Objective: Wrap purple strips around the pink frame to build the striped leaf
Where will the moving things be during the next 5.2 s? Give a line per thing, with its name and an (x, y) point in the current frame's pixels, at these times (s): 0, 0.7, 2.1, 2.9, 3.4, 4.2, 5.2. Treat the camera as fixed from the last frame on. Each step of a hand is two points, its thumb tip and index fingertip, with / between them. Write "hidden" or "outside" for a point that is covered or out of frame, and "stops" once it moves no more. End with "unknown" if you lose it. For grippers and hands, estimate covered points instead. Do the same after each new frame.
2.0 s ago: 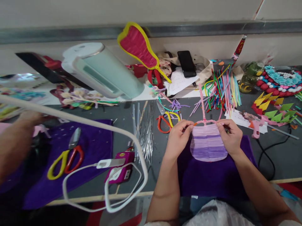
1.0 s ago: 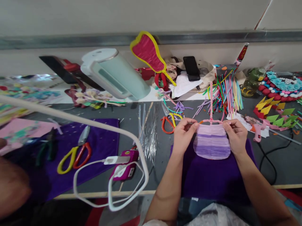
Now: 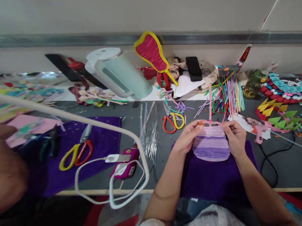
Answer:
purple striped leaf on pink frame: (211, 141) (210, 143) (206, 148) (206, 146) (208, 148) (206, 148) (206, 151)
left hand: (205, 127)/(207, 123) (210, 132)/(209, 128) (209, 133)/(210, 129) (209, 131)/(208, 131) (210, 132)/(208, 130) (208, 130)/(208, 127) (209, 133)/(208, 128)
right hand: (224, 125)/(225, 128) (221, 125)/(222, 128) (216, 129)/(216, 128) (219, 127)/(218, 129) (218, 127)/(219, 132) (215, 127)/(215, 129) (211, 130)/(213, 133)

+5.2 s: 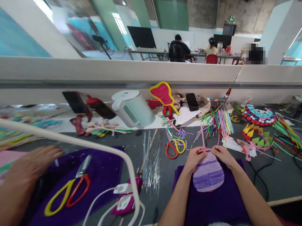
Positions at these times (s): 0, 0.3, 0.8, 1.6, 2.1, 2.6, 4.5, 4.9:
purple striped leaf on pink frame: (208, 171) (208, 171) (209, 169) (210, 169) (211, 168) (210, 169) (208, 154) (209, 150)
left hand: (209, 154)/(208, 150) (209, 154)/(208, 150) (210, 154)/(209, 149) (209, 152)/(209, 149) (208, 153)/(208, 147) (211, 154)/(209, 149) (202, 147)/(203, 148) (205, 150)/(203, 149)
right hand: (211, 151)/(212, 154) (211, 152)/(212, 154) (214, 151)/(213, 154) (212, 152)/(213, 154) (215, 149)/(214, 153) (213, 151)/(214, 153) (217, 146)/(217, 146) (219, 145)/(218, 144)

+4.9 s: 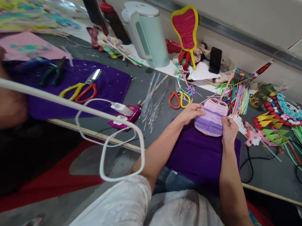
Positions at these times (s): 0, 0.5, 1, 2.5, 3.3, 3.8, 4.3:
purple striped leaf on pink frame: (211, 117) (209, 114) (207, 116) (211, 134) (202, 132) (202, 129) (203, 129)
light purple pipe cleaner strip: hidden hidden hidden hidden hidden (231, 95) (220, 114)
left hand: (208, 114)/(205, 113) (206, 106)/(203, 109) (204, 104)/(205, 106) (213, 116)/(215, 118) (208, 111)/(211, 116) (207, 110)/(208, 113) (207, 113)/(209, 110)
right hand: (224, 117)/(223, 117) (222, 118)/(220, 117) (220, 119)/(219, 119) (226, 119)/(223, 125) (219, 98)/(217, 97) (230, 97)/(231, 95) (227, 116)/(224, 115)

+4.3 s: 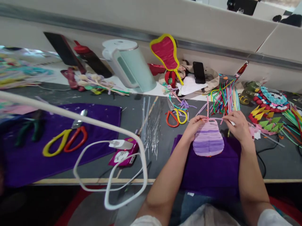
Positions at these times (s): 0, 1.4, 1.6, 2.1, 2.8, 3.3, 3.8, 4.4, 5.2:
purple striped leaf on pink frame: (208, 137) (210, 138) (211, 137) (210, 138) (213, 138) (212, 137) (212, 135) (214, 131) (214, 131)
light purple pipe cleaner strip: (218, 119) (212, 120) (212, 120) (211, 121) (215, 121) (214, 119) (214, 118) (214, 115) (214, 115)
right hand: (226, 119)/(223, 119) (218, 122)/(213, 122) (217, 122)/(213, 122) (216, 122)/(211, 120) (220, 121)/(218, 122) (219, 121)/(219, 122) (221, 120)/(222, 120) (219, 119)/(220, 116) (222, 116)/(221, 117)

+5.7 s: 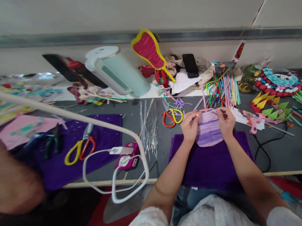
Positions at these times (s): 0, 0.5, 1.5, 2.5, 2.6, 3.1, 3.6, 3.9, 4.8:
light purple pipe cleaner strip: (208, 111) (206, 114) (206, 116) (206, 117) (206, 117) (206, 119) (203, 116) stops
left hand: (199, 116)/(201, 114) (203, 121)/(207, 117) (205, 120)/(208, 116) (206, 123)/(207, 119) (206, 123)/(208, 118) (205, 124)/(206, 119) (200, 117)/(199, 120) (197, 115)/(195, 118) (204, 117)/(200, 121)
right hand: (218, 111)/(217, 111) (209, 120)/(205, 118) (207, 124)/(202, 121) (209, 123)/(207, 121) (209, 124)/(206, 122) (209, 124)/(207, 124) (217, 117)/(217, 117) (217, 112)/(217, 115) (216, 112)/(216, 113)

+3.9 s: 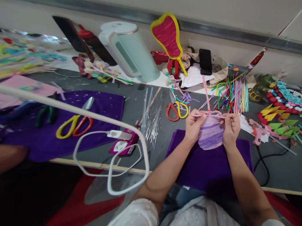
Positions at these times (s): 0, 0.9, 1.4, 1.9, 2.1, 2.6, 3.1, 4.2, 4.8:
left hand: (208, 115)/(204, 118) (214, 119)/(208, 122) (213, 117)/(207, 122) (215, 120)/(211, 122) (212, 118)/(210, 121) (212, 116)/(211, 118) (210, 115)/(213, 113) (208, 114)/(211, 113) (210, 117)/(211, 115)
right hand: (228, 117)/(227, 119) (227, 116)/(225, 117) (220, 118)/(222, 116) (224, 115)/(226, 116) (227, 114)/(229, 116) (230, 113)/(231, 116) (227, 114)/(229, 115) (224, 116)/(226, 118) (223, 116)/(225, 118)

